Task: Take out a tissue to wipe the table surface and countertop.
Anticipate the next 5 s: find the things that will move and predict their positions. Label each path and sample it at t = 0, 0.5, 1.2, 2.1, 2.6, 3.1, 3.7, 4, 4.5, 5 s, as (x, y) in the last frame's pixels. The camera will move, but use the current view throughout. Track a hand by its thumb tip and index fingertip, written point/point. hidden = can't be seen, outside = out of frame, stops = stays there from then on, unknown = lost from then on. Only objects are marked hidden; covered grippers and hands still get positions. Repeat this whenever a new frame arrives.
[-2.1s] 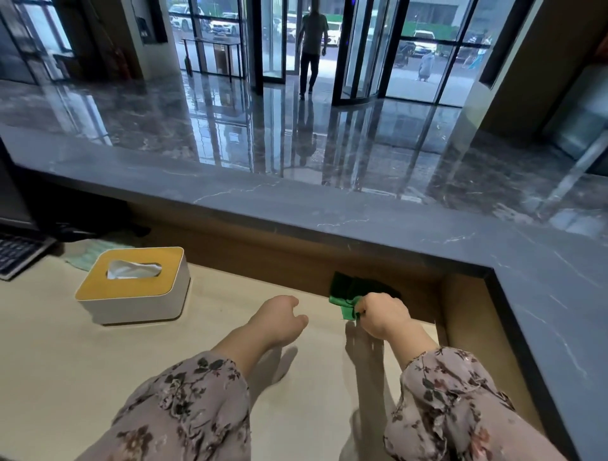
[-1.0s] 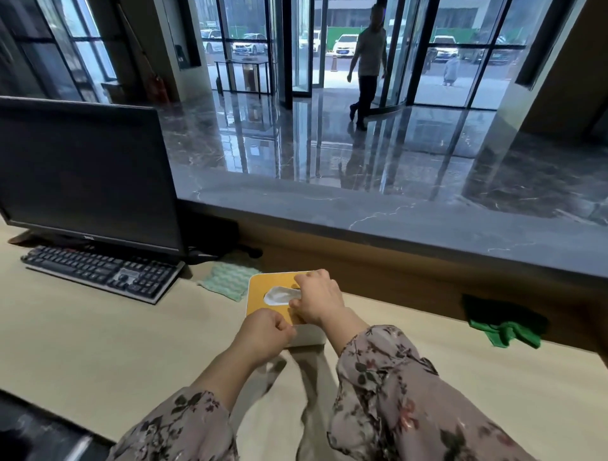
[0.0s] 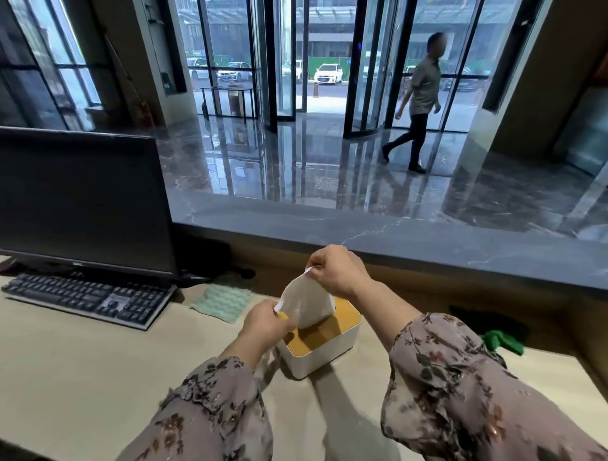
white tissue box with yellow lid: (318, 335) (321, 333) (313, 320) (309, 325) stops
white tissue: (306, 299) (313, 282) (416, 336) (495, 456) outside (519, 460) outside outside outside outside
left hand: (298, 320)/(286, 313) (312, 341)/(286, 301) (346, 327)/(337, 284) (407, 439)/(405, 428) (427, 460)/(407, 395) outside/(402, 398) outside/(400, 396) outside/(401, 396) outside/(405, 411) (386, 437)/(390, 424)
right hand: (307, 265)/(303, 268) (334, 244)/(334, 252) (459, 324)/(461, 337) outside (489, 435)/outside (481, 448)/(486, 408) outside/(514, 446) outside/(483, 458) outside outside/(411, 436)

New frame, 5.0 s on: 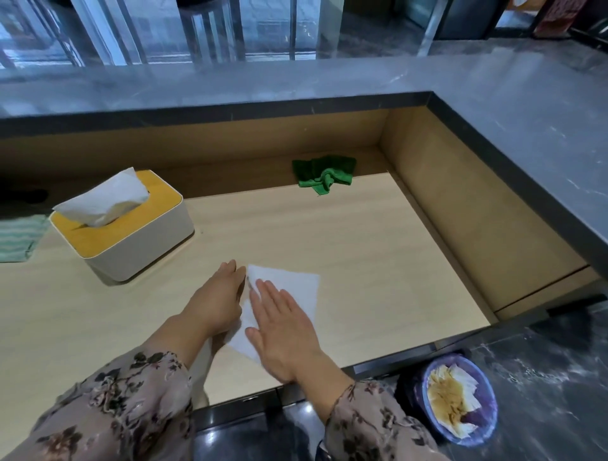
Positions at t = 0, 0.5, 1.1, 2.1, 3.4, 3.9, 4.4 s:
dark green cloth: (324, 174) (324, 174) (324, 174) (324, 174) (214, 189) stops
white tissue: (276, 309) (407, 252) (284, 230) (375, 202) (296, 181) (364, 165) (269, 173)
left hand: (233, 294)/(239, 283) (244, 275)/(250, 244) (247, 250)/(254, 239) (337, 187)/(331, 159) (242, 208)/(230, 185) (246, 207)/(232, 183) (246, 206)/(232, 183)
right hand: (249, 321)/(254, 284) (386, 245)/(406, 229) (260, 239)/(262, 214) (361, 196)/(358, 185) (277, 177)/(278, 163) (341, 163)/(355, 151) (253, 182)/(248, 166)

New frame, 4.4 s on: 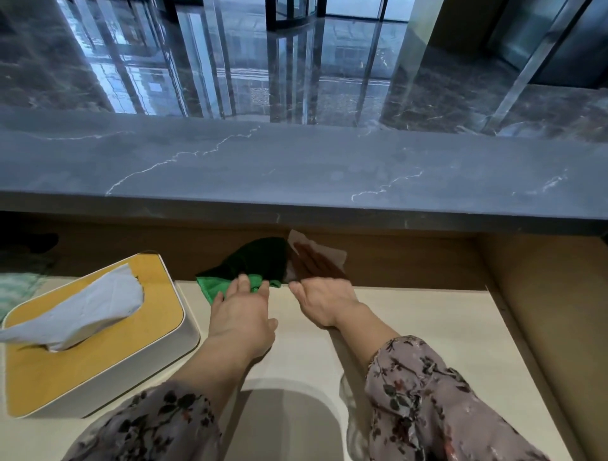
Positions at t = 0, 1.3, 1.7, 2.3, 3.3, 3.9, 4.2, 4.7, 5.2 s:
white tissue box with yellow lid: (98, 336) (98, 336) (98, 336) (98, 336) (72, 313) (51, 298) (78, 290) (101, 281) (91, 287)
dark green cloth: (246, 269) (370, 266) stops
white tissue: (316, 264) (388, 355) (307, 279) (243, 307) (248, 281) (207, 264) (272, 260) (162, 361) (159, 382)
left hand: (276, 312)/(265, 270) (345, 317)/(347, 250) (230, 350)/(247, 285) (113, 384)/(42, 245) (50, 368)/outside (36, 343)/outside (61, 333)/outside (81, 324)/(4, 249) (53, 388)/outside
right hand: (292, 277)/(291, 248) (346, 376)/(349, 344) (268, 282)/(279, 283) (183, 327)/(209, 285) (218, 287)/(231, 285) (174, 276)/(190, 285) (246, 258)/(260, 237) (93, 417)/(116, 374) (105, 418)/(116, 361)

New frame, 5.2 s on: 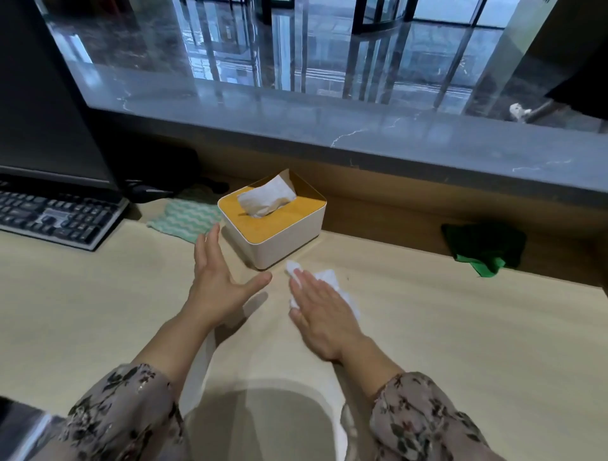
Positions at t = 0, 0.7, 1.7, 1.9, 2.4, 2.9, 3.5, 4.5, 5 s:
white tissue: (323, 293) (322, 329) (438, 401) (354, 407) (250, 429) outside (174, 404) (233, 323) (364, 268)
left hand: (270, 274)/(214, 220) (233, 409)/(191, 337) (217, 422)/(191, 340) (192, 411)/(187, 345) (135, 420)/(166, 360) (147, 418)/(180, 357) (73, 412)/(105, 350) (183, 309)/(180, 264) (286, 245)/(239, 168)
right hand: (291, 306)/(290, 273) (274, 342)/(284, 306) (393, 382)/(413, 350) (295, 413)/(323, 355) (193, 456)/(212, 398) outside/(426, 438) (116, 446)/(119, 392) (205, 362)/(203, 340) (341, 288)/(338, 259)

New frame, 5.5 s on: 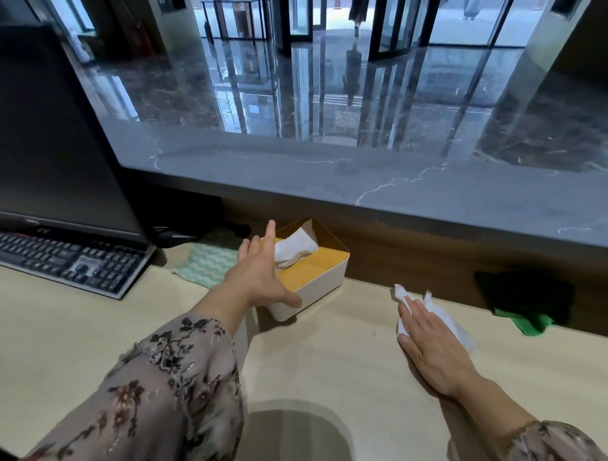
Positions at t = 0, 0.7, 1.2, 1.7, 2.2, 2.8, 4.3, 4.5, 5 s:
white tissue box with yellow lid: (304, 268) (323, 365) (313, 400) stops
white tissue: (432, 321) (433, 323) (420, 313) (324, 282) (312, 275) (278, 286) (377, 292) (376, 313) (373, 321)
left hand: (300, 303)/(272, 219) (287, 433)/(303, 297) (286, 363)/(279, 279) (267, 349)/(241, 289) (271, 350)/(244, 289) (268, 346)/(241, 287) (258, 350)/(244, 308) (249, 339)/(241, 305) (234, 311)/(230, 268)
right hand: (409, 335)/(401, 300) (395, 329)/(399, 300) (379, 314)/(384, 288) (297, 300)/(289, 274) (295, 289)/(287, 265) (261, 310)/(246, 287) (371, 306)/(371, 313) (381, 328)/(381, 340) (380, 335)/(379, 342)

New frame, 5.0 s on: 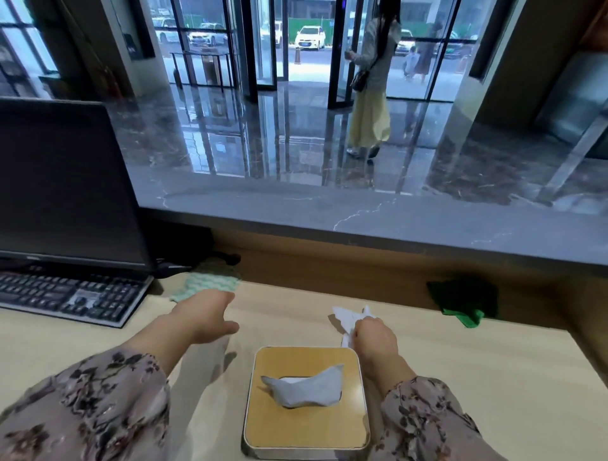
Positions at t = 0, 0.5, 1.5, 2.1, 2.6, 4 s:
white tissue: (352, 324) (355, 311) (318, 208) (323, 217) (321, 203) (256, 201)
left hand: (240, 320)/(233, 286) (241, 289)/(234, 258) (236, 228)/(232, 201) (282, 198)/(280, 207) (291, 194)/(290, 200) (239, 196)/(237, 204)
right hand: (359, 335)/(358, 342) (361, 297)/(360, 303) (296, 215)/(302, 198) (349, 197)/(357, 204) (349, 199)/(349, 202) (266, 181)/(273, 181)

